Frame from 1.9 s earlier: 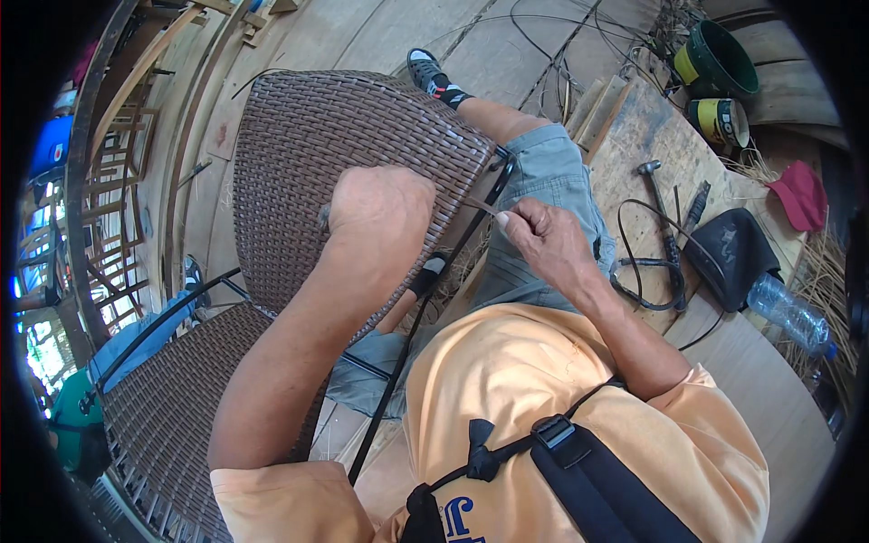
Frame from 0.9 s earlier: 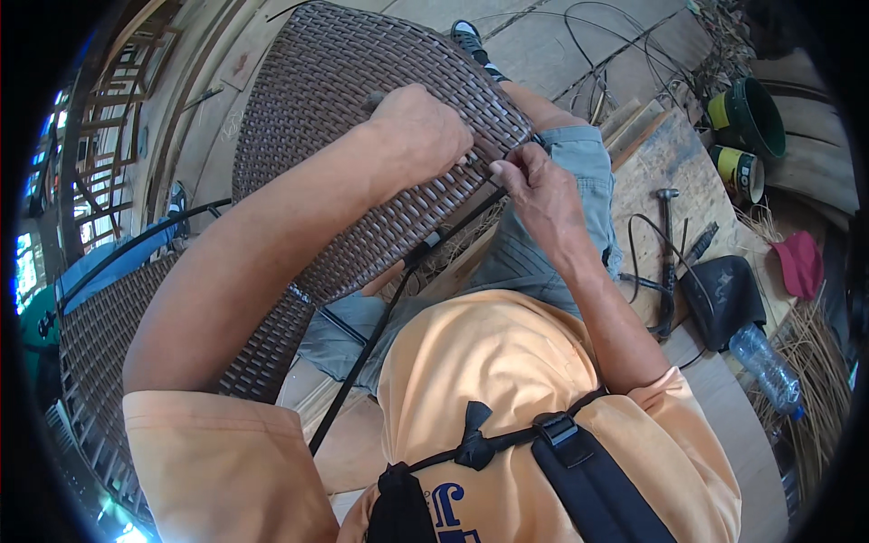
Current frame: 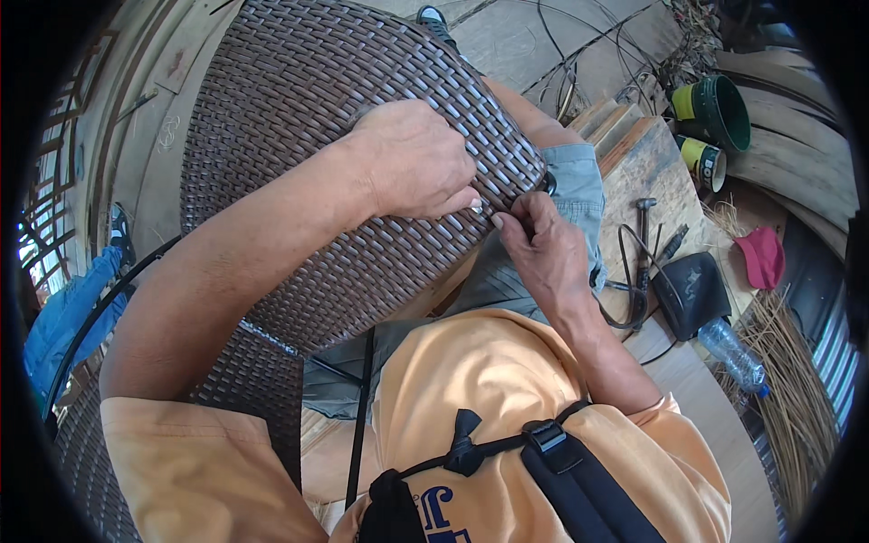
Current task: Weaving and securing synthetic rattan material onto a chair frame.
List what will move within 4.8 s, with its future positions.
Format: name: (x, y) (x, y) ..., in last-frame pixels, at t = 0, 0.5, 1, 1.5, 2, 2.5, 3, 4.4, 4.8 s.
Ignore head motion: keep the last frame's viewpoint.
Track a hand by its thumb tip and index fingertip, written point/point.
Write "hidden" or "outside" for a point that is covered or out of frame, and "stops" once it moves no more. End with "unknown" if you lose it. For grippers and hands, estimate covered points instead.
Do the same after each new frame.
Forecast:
brown woven rattan chair with black metal frame: (323, 271) (324, 260) (329, 292) (295, 207) (291, 199) (360, 258) (360, 258) (331, 264) (334, 277)
brown synthetic rattan strand: (492, 213) (509, 231) (501, 227) (492, 221) (486, 226) (473, 164) (478, 193) (482, 206) (477, 203)
metal weaving awl with gray wrapped handle: (414, 160) (415, 158) (399, 167) (403, 182) (385, 171) (337, 167) (344, 187) (399, 102) (394, 103)
left hand: (473, 198)/(432, 176) (468, 194)/(431, 175) (460, 197)/(434, 189) (451, 207)/(441, 210) (471, 201)/(438, 195) (365, 159)/(346, 165) (393, 183)/(395, 180) (444, 160)/(445, 154) (437, 163)/(440, 157)
right hand: (501, 219)/(518, 214) (522, 248)/(532, 262) (510, 234)/(514, 257) (497, 228)/(506, 242) (495, 231)/(508, 236) (495, 206)/(488, 199) (497, 222)/(501, 221) (484, 224)/(496, 229) (484, 213)/(497, 227)

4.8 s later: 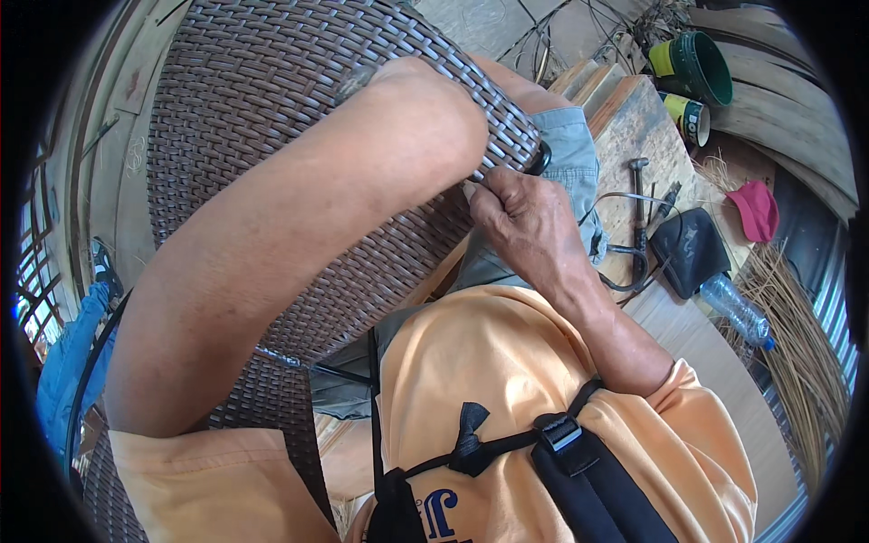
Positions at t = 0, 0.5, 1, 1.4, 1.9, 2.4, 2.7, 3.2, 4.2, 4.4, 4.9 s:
brown woven rattan chair with black metal frame: (326, 285) (322, 273) (324, 266) (321, 297) (318, 275) (322, 276) (322, 280) (326, 285) (330, 279) (328, 287) (314, 289)
brown synthetic rattan strand: (470, 182) (462, 168) (453, 166) (587, 208) (591, 208) (603, 218) (465, 165) (459, 160) (462, 170) (458, 166) (584, 230)
metal weaving awl with gray wrapped handle: (367, 84) (353, 111) (354, 143) (343, 136) (348, 125) (363, 124) (358, 136) (338, 118) (362, 128) (359, 131) (352, 120)
left hand: (422, 145)/(424, 137) (427, 149)/(408, 136) (418, 152)/(387, 147) (419, 156)/(408, 159) (426, 157)/(405, 147) (428, 153)/(409, 142) (422, 152)/(390, 149) (418, 128)/(385, 119) (440, 123)/(407, 130) (436, 124)/(406, 135) (419, 133)/(398, 129)
right hand: (479, 193)/(493, 205) (477, 179)/(489, 198) (477, 187)/(485, 198) (461, 183)/(474, 201) (463, 180)/(475, 196) (479, 177)/(491, 191) (485, 173)/(502, 189) (481, 169)/(494, 190) (481, 179)/(493, 194) (475, 177)/(490, 189) (460, 169)/(476, 187)

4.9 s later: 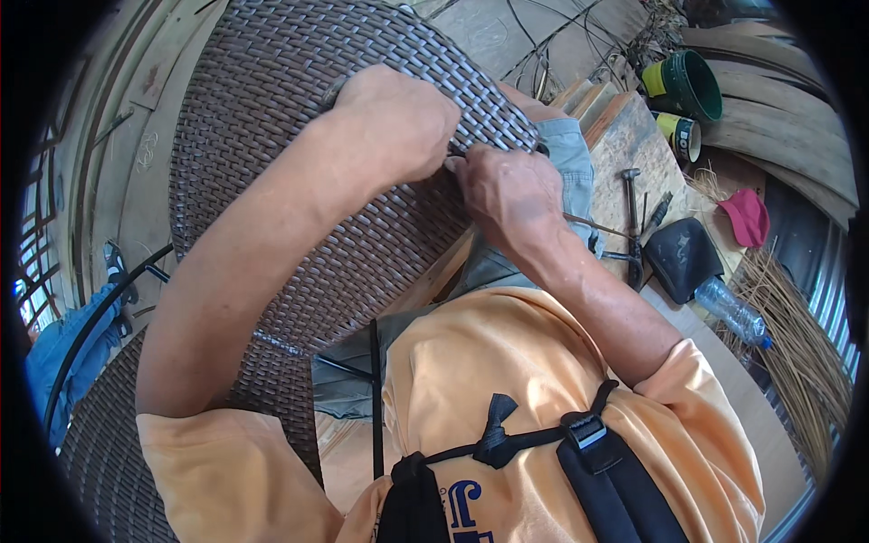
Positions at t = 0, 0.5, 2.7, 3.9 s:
brown woven rattan chair with black metal frame: (326, 271) (324, 263) (290, 244) (290, 244)
brown synthetic rattan strand: (581, 221) (583, 221) hidden (511, 210)
metal weaving awl with gray wrapped handle: (373, 115) (397, 121) hidden (383, 291)
right hand: (468, 166)/(481, 184) (459, 172)/(474, 187) (596, 186)/(587, 194) (558, 277)/(556, 285)

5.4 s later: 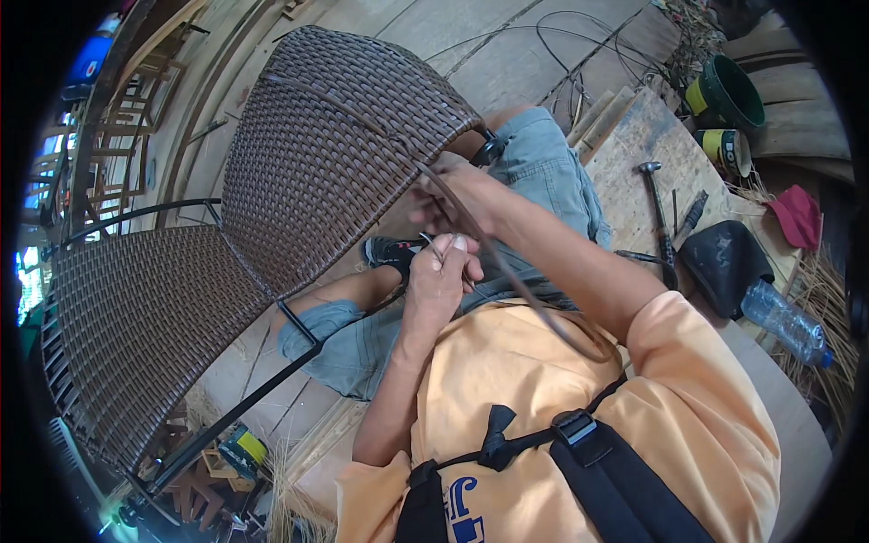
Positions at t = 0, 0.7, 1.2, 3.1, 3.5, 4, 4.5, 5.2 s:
brown woven rattan chair with black metal frame: (292, 210) (293, 206) (297, 202) (289, 203) (273, 215) (244, 204) (220, 190) (212, 184)
brown synthetic rattan strand: (475, 231) (469, 260) (442, 284) (422, 171) (453, 193) (381, 17) outside (289, 169)
metal weaving awl with gray wrapped handle: (437, 252) hidden hidden hidden hidden hidden hidden (274, 135)
left hand: (459, 241)/(474, 252) (422, 214)/(414, 199) (434, 172)/(414, 149) (148, 121)/(158, 122) (371, 214)/(350, 192) (315, 181)/(301, 159) (279, 163)/(264, 143) (244, 78)/(262, 86)
right hand: (425, 178)/(416, 187) (439, 186)/(440, 185) (418, 176)/(413, 178) (451, 201)/(442, 205) (450, 214)/(432, 200) (402, 134)/(390, 148) (377, 87)/(359, 108) (346, 189)/(355, 197)

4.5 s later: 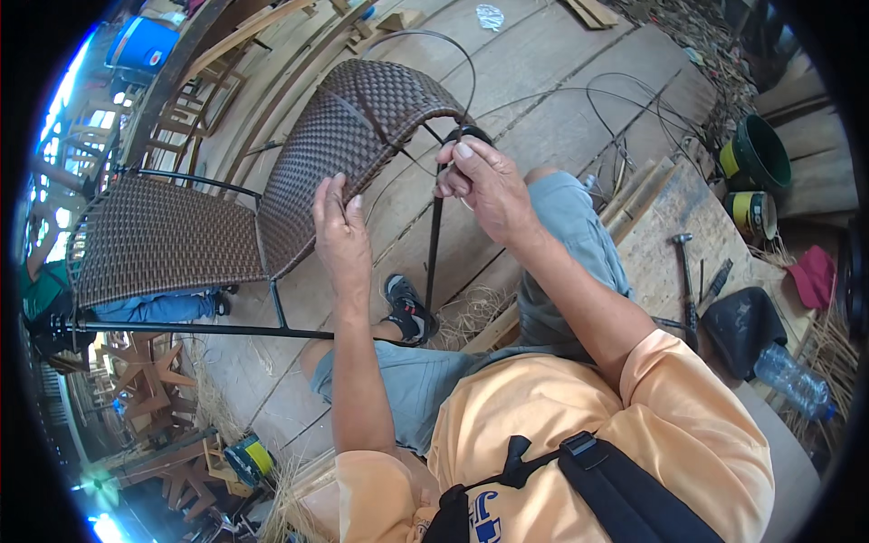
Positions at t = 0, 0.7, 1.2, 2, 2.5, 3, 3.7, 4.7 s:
brown woven rattan chair with black metal frame: (292, 210) (289, 204) (307, 198) (311, 191) (311, 209) (311, 209) (311, 209) (300, 239)
brown synthetic rattan strand: (455, 48) (370, 208) (370, 213) (373, 220) (391, 243) (394, 221) (337, 270) hidden
metal weaving awl with gray wrapped handle: hidden (356, 172) (371, 158) (374, 158) hidden hidden (378, 239) (369, 201)
left hand: (355, 198)/(343, 176) (334, 110)/(350, 121) (401, 145)/(380, 132) (393, 153)/(378, 141) (393, 184)/(385, 169) (446, 226)/(447, 225) (402, 218)/(403, 200) (389, 171)/(385, 171)
right hand: (462, 148)/(442, 163) (423, 236)/(426, 244) (407, 234)/(410, 229) (405, 228)/(397, 223) (430, 254)/(429, 249) (411, 232)/(415, 238) (405, 294)/(416, 280) (277, 200)/(278, 190)

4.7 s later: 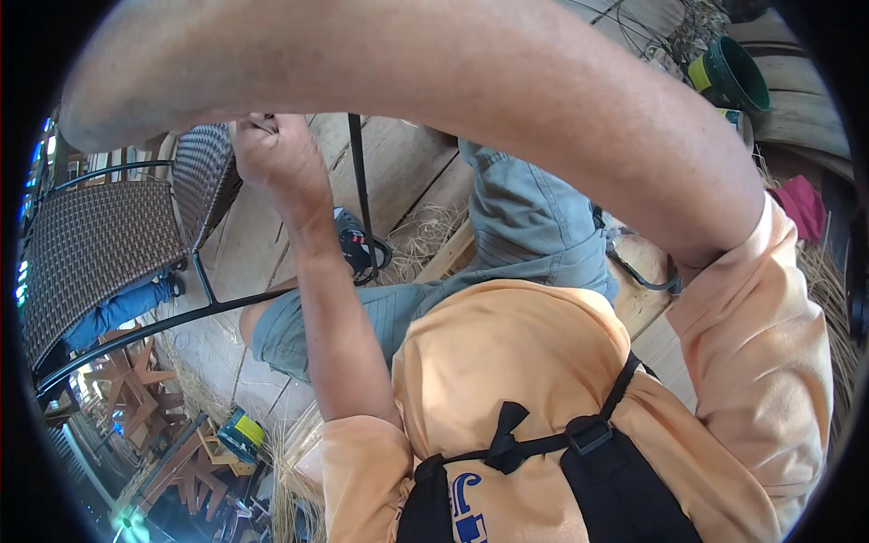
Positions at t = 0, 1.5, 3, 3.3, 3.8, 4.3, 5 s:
brown woven rattan chair with black metal frame: (197, 197) (196, 162) (184, 159) (179, 167) (182, 145) (188, 130) (195, 165)
brown synthetic rattan strand: hidden (305, 119) (281, 22) (276, 60) (283, 53) (280, 48) (282, 15)
metal weaving awl with gray wrapped handle: (265, 128) (297, 173) (365, 144) (355, 155) (354, 155) (344, 154) (259, 58)
left hand: (284, 85)/(282, 88) (324, 128)/(334, 124) (333, 89)/(347, 84) (331, 103)/(338, 96) (330, 103)/(342, 88) (319, 103)/(335, 81) (272, 19)/(270, 35)
right hand: (134, 163)/(141, 150) (400, 357)/(382, 330) outside (215, 37)/(222, 52) (219, 33)/(223, 50) (216, 28)/(217, 43) outside

